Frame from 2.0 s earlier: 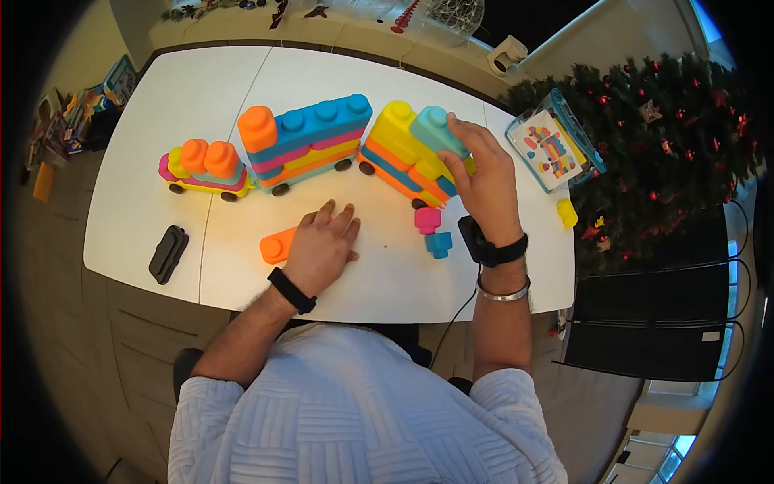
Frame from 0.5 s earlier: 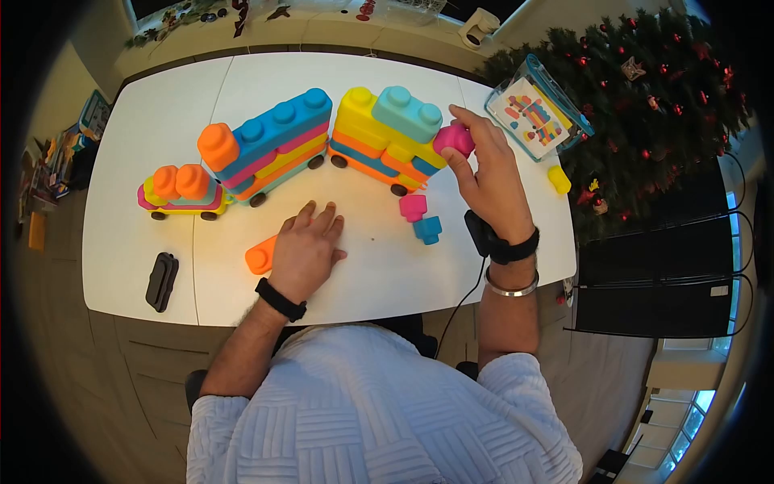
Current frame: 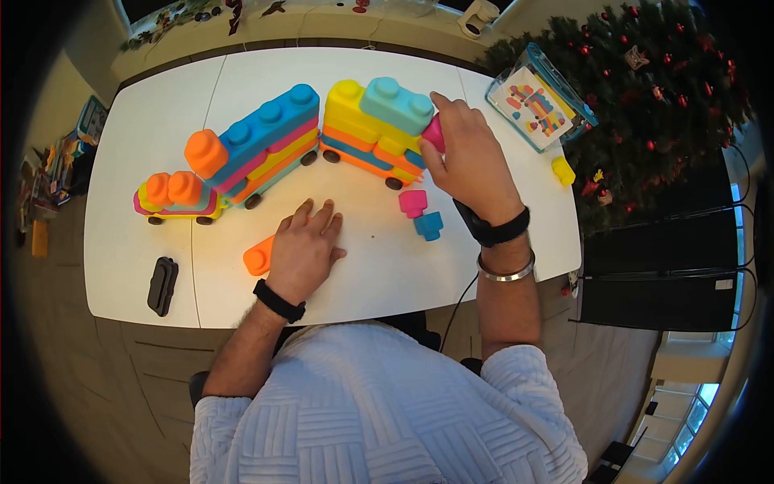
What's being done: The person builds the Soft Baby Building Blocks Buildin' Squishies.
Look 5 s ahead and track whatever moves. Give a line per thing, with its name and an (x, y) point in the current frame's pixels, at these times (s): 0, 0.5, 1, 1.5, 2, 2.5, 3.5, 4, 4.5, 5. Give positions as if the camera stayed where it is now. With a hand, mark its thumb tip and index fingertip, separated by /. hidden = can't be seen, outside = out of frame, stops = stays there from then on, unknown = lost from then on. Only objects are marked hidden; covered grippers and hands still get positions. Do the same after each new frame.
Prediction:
multicolored toy block train: (271, 149) (270, 142) (277, 149) (337, 123) (340, 108) (339, 104) stops
long orange three-stud block: (266, 253) (266, 253) (266, 253) (266, 253) (266, 253) (266, 253) (268, 236) (246, 226) stops
small blue block: (428, 225) (428, 225) (428, 225) (428, 225) (428, 225) (428, 225) (428, 225) (402, 237) (357, 264) (328, 271)
left hand: (338, 252)/(337, 215) (285, 229)/(273, 184) (170, 189)/(166, 158) (234, 138)/(224, 118) (244, 129)/(233, 108) (243, 116)/(236, 91) (265, 262)/(251, 228) (262, 251)/(243, 221) (302, 278)/(294, 250) (298, 300)/(300, 259)
right hand: (421, 142)/(433, 96) (414, 144)/(435, 98) (438, 152)/(457, 104) (484, 155)/(509, 118) (481, 144)/(508, 112) (480, 145)/(509, 111) (402, 241)/(411, 185) (395, 245)/(393, 209) (353, 275)/(368, 246) (329, 282)/(354, 246)

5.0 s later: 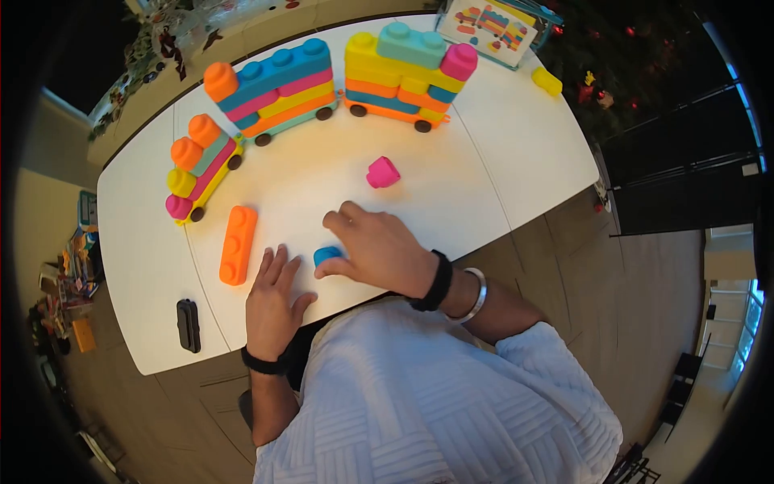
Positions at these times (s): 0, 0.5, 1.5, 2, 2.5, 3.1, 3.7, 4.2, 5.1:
small pink block: (383, 173) (383, 173) (383, 173) (383, 173) (383, 173) (379, 173) (414, 214) (397, 230) (408, 220)
yellow two-stud block: (547, 81) (547, 81) (541, 92) (537, 72) (398, 221) (367, 222) (367, 222) (367, 222) (390, 202)
left hand: (308, 295)/(295, 256) (319, 289)/(302, 247) (320, 291)/(302, 251) (323, 291)/(299, 249) (330, 277)/(310, 242) (318, 285)/(299, 238) (318, 286)/(300, 242) (318, 284)/(300, 243) (315, 280)/(298, 242)
right hand: (322, 269)/(337, 226) (520, 95)/(535, 84) (535, 111)/(544, 77) (534, 88)/(546, 60) (410, 241)/(415, 209) (385, 187)/(371, 168) (416, 231)/(398, 195) (408, 236)/(383, 223) (404, 235)/(398, 206)

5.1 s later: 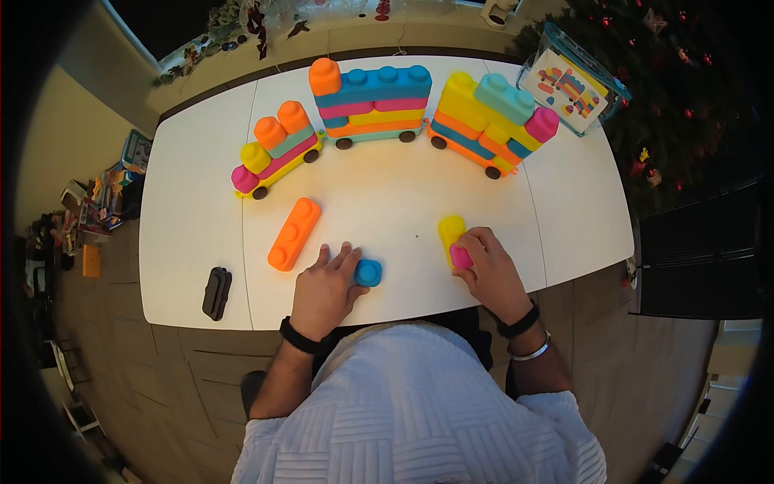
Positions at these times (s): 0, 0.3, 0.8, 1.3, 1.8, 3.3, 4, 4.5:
left hand: (361, 287)/(356, 248) (358, 288)/(353, 245) (351, 309)/(348, 294) (377, 343)/(371, 338) stops
right hand: (456, 268)/(459, 241) (457, 273)/(462, 238) (445, 311)/(464, 287) (409, 357)/(419, 348) (413, 340)/(417, 325) stops

